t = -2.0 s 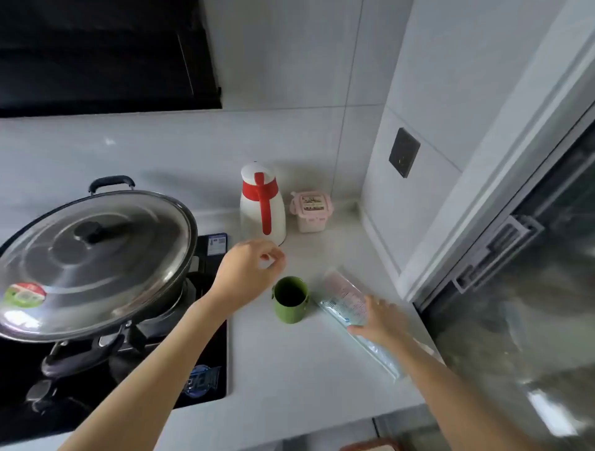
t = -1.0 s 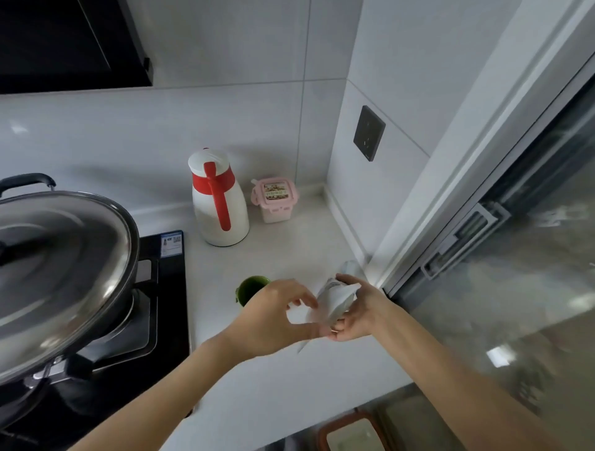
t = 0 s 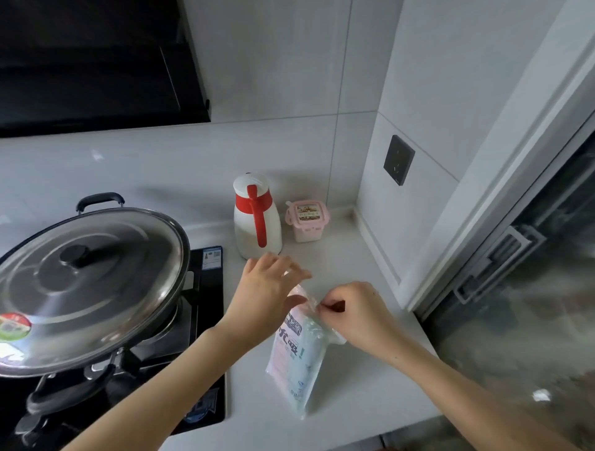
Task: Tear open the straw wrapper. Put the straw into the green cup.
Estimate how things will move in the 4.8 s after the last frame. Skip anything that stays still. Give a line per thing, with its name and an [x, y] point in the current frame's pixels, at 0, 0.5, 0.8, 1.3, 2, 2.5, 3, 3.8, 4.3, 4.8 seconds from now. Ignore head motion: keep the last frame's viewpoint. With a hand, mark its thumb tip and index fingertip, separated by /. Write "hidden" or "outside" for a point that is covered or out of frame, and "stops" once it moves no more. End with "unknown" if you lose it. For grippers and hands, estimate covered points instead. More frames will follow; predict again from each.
plastic straw wrapper: [299, 352] [280, 361] [272, 361] [270, 364] [277, 368] [282, 368] [277, 365] [300, 348] [242, 343] [215, 241]
left hand: [303, 300]/[304, 282] [278, 306]/[277, 323] [264, 315]/[268, 326] [261, 324]/[263, 333] [260, 327]/[269, 338] [262, 330]/[261, 333] [264, 331]/[262, 311] [323, 361]/[307, 313] [293, 343]/[307, 301] [289, 283]/[324, 253]
right hand: [320, 306]/[333, 314] [277, 319]/[295, 330] [264, 318]/[270, 337] [265, 331]/[264, 338] [265, 328]/[285, 338] [271, 329]/[290, 337] [308, 311]/[320, 318] [339, 310]/[341, 317] [357, 282]/[332, 293] [330, 283]/[308, 278]

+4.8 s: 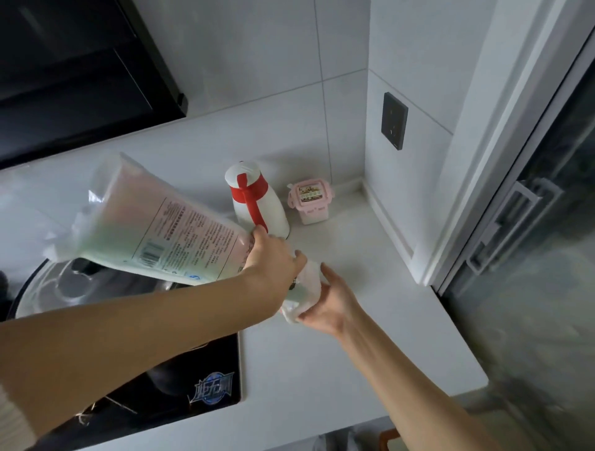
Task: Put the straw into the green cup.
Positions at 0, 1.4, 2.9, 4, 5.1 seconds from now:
plastic straw wrapper: [186, 240] [143, 332] [162, 406] [178, 370] [201, 352]
bunch of yellow and orange straws: hidden [282, 241] [279, 250] stops
left hand: [268, 273]/[304, 238] [206, 300]/[217, 257] [212, 360]/[202, 320] [229, 336]/[223, 296] [243, 335]/[247, 299]
right hand: [320, 266]/[292, 265] [292, 207]/[277, 216] [276, 190]/[285, 210] [314, 217]/[326, 215] [309, 240]/[300, 242]

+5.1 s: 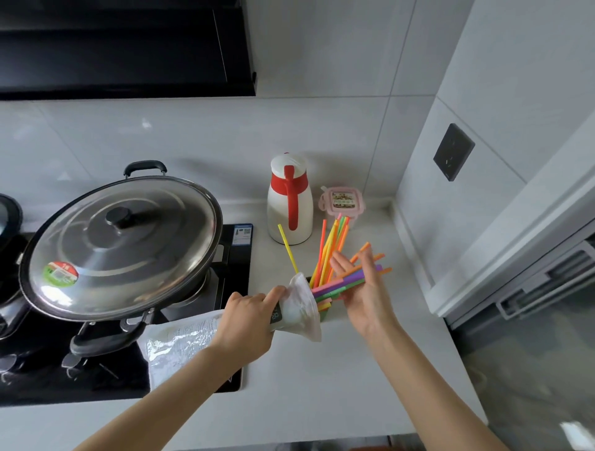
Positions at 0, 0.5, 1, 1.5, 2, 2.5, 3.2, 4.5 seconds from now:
plastic straw wrapper: [226, 333] [207, 344] [183, 359] [185, 355] [200, 334] [250, 316] [245, 341] [186, 377]
bunch of purple, pink, orange and green straws: [349, 281] [382, 258] [346, 240] [328, 273] [335, 278] hidden hidden hidden
bunch of pink, green and yellow straws: hidden hidden hidden hidden hidden hidden [365, 283] [320, 264]
left hand: [268, 326]/[282, 291] [252, 337]/[262, 300] [233, 336]/[241, 298] [238, 331]/[243, 293] [248, 317]/[260, 281] [314, 307]/[324, 272] [303, 327]/[306, 285] [243, 344]/[233, 305]
right hand: [361, 247]/[346, 247] [404, 223]/[392, 245] [341, 210]/[343, 239] [323, 217]/[320, 231] [356, 230]/[346, 235] [352, 266]/[355, 288] [339, 274]/[323, 277] [318, 214]/[321, 228]

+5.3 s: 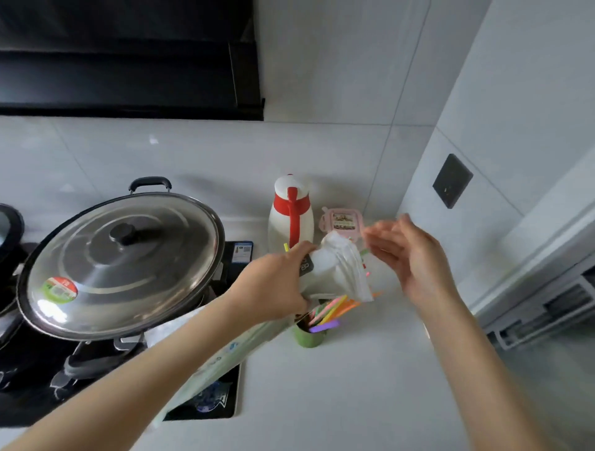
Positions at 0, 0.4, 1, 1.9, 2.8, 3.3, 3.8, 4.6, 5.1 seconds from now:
plastic straw wrapper: [260, 316] [244, 217] [190, 217] [215, 327] [175, 362] [168, 356] [177, 345] [190, 304] [222, 159]
bunch of purple, pink and green straws: hidden hidden [323, 272] [341, 243] [379, 248] [339, 246] [318, 285] hidden hidden
left hand: [315, 294]/[319, 239] [315, 232]/[349, 208] [257, 240]/[283, 228] [281, 303]/[271, 261] [250, 317]/[229, 291] [242, 305]/[217, 282] [252, 299]/[232, 264] [275, 290]/[268, 254] [285, 233]/[327, 216]
right hand: [399, 215]/[377, 227] [381, 243]/[356, 245] [328, 254]/[308, 256] [352, 218]/[331, 216] [420, 183]/[419, 218] [354, 181]/[356, 214] [304, 251]/[309, 259] [334, 249]/[313, 259] [327, 250]/[305, 248]

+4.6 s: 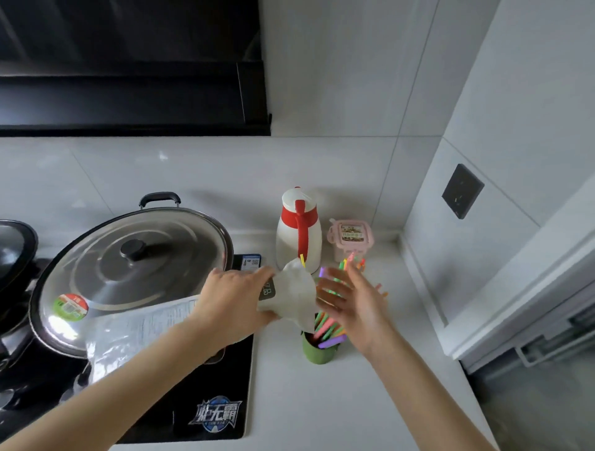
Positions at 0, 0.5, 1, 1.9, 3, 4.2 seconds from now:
plastic straw wrapper: [200, 321] [232, 175] [221, 267] [197, 288] [168, 296] [181, 290]
bunch of green and orange straws: hidden hidden [359, 255] [393, 264] [343, 272] [321, 301]
left hand: [286, 306]/[278, 269] [296, 247]/[338, 230] [254, 269]/[286, 250] [232, 285]/[255, 259] [217, 279]/[225, 253] [228, 283]/[239, 252]
right hand: [345, 263]/[324, 273] [338, 264]/[315, 262] [361, 248]/[367, 234] [437, 232]/[435, 256] [347, 221]/[345, 237] [322, 264]/[319, 266]

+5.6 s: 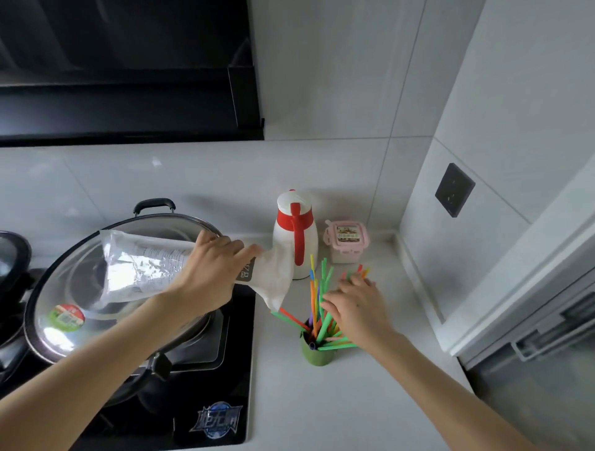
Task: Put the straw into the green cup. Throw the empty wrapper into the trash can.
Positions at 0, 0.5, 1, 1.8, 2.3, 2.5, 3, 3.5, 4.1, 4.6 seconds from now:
plastic straw wrapper: [195, 265] [249, 252] [243, 214] [210, 180] [162, 229] [168, 246] [207, 258] [223, 288] [264, 446] outside
bunch of orange and red straws: hidden hidden hidden [334, 263] [373, 278] [374, 308] [325, 315] hidden hidden hidden
left hand: [213, 274]/[251, 249] [257, 263]/[284, 227] [244, 238]/[304, 211] [235, 222]/[296, 185] [177, 247]/[227, 203] [182, 262]/[233, 221] [226, 283]/[244, 225] [233, 322]/[261, 274] [256, 438]/[264, 409] outside
right hand: [324, 301]/[334, 307] [322, 259]/[313, 260] [339, 247]/[320, 251] [340, 253]/[329, 258] [435, 263]/[433, 267] [427, 274]/[429, 280] [333, 296]/[332, 310] [290, 248]/[297, 201] [286, 416]/[288, 388] outside

